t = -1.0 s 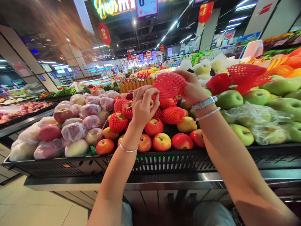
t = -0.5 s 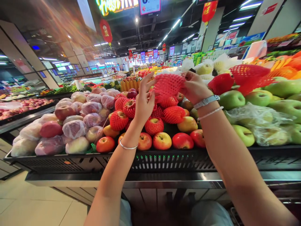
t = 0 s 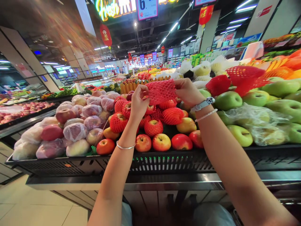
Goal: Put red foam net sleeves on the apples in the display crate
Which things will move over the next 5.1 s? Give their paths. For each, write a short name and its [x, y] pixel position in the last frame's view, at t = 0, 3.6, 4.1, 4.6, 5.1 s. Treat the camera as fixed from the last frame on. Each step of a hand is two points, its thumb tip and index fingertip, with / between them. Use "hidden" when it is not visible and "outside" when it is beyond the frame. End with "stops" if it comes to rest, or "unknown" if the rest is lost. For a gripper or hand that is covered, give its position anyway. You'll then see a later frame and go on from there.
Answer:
red foam net sleeve: [161, 92] [160, 94] [162, 98] [164, 94] [164, 96]
right hand: [162, 94]/[161, 92] [167, 92]/[163, 94] [161, 105]/[158, 93] [162, 101]/[158, 87] [162, 97]/[156, 91]

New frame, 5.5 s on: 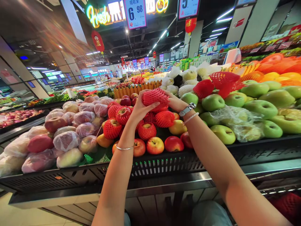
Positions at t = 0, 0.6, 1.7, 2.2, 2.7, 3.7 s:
red foam net sleeve: [156, 99] [140, 94] [151, 106] [152, 105] [149, 104] [145, 102]
red apple: [153, 99] [140, 96] [151, 106] [152, 106] [149, 105] [145, 103]
left hand: [160, 101]/[152, 91] [127, 91]/[139, 88] unknown
right hand: [155, 102]/[150, 94] [153, 91]/[150, 88] [147, 96]/[142, 88] [152, 95]/[141, 88] [150, 90]/[145, 88] [147, 85]/[139, 93]

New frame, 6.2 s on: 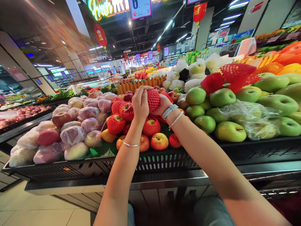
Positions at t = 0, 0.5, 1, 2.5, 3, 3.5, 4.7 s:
red foam net sleeve: [152, 100] [152, 100] [153, 100] [131, 96] [141, 101] [143, 99] [154, 88]
red apple: [152, 100] [152, 100] [153, 101] [131, 96] [141, 101] [143, 99] [154, 88]
left hand: [146, 88]/[154, 91] [147, 88]/[154, 89] [149, 89]/[157, 92] [121, 95]/[127, 90] unknown

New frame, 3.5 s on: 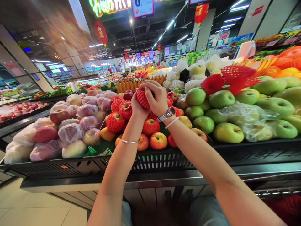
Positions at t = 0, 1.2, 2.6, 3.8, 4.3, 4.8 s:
red foam net sleeve: [143, 98] [155, 88] hidden hidden hidden hidden
red apple: [143, 98] [155, 88] hidden hidden hidden hidden
red foam net sleeve: [238, 73] [238, 73] [238, 73] [238, 73] [241, 78] [246, 65]
right hand: [146, 87]/[138, 91] [167, 72]/[153, 74] [155, 73]/[146, 82] [157, 70]/[151, 67] [245, 78]/[244, 75] [237, 76]/[245, 60]

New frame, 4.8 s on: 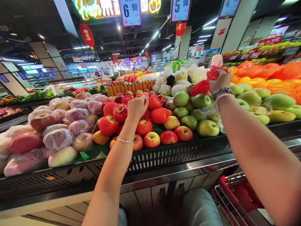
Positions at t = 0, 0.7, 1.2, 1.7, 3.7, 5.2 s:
red foam net sleeve: [216, 74] [215, 70] [210, 77] [208, 68] [161, 101] [148, 86]
yellow-green apple: [172, 123] [172, 123] [172, 123] [172, 123] [170, 122] [176, 78]
left hand: [145, 98]/[143, 101] [145, 100]/[145, 101] [146, 100]/[145, 101] [147, 96]/[148, 95] [161, 123]/[162, 106] [145, 97]/[148, 91]
right hand: [211, 82]/[215, 70] [228, 75]/[225, 69] [222, 79]/[227, 69] [211, 70]/[209, 61] [172, 128]/[172, 115] [185, 72]/[176, 72]

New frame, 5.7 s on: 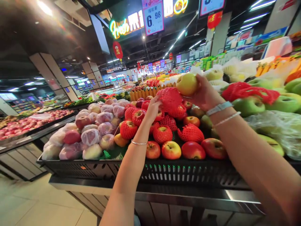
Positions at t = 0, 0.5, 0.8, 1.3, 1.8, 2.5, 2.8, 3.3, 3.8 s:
red foam net sleeve: [170, 99] [164, 94] [161, 97] [172, 114] [174, 110] [176, 103] [177, 100] [178, 98] [174, 100]
yellow-green apple: [187, 85] [187, 86] [195, 80] [188, 90] [197, 84] [199, 81] [197, 81] [197, 80] [203, 78]
left hand: [162, 99]/[165, 95] [158, 94]/[156, 90] [149, 87]/[157, 93] [170, 98]/[172, 102] [160, 97]/[166, 100] [162, 99]/[167, 97] [169, 103]/[172, 99] [170, 106]/[174, 110] [163, 107]/[169, 105]
right hand: [193, 75]/[183, 78] [191, 78]/[189, 80] [208, 65]/[191, 75] [198, 71]/[178, 88] [208, 68]/[184, 83] [214, 67]/[193, 77] [212, 66]/[192, 77] [212, 67]/[195, 73] [220, 69]/[196, 76]

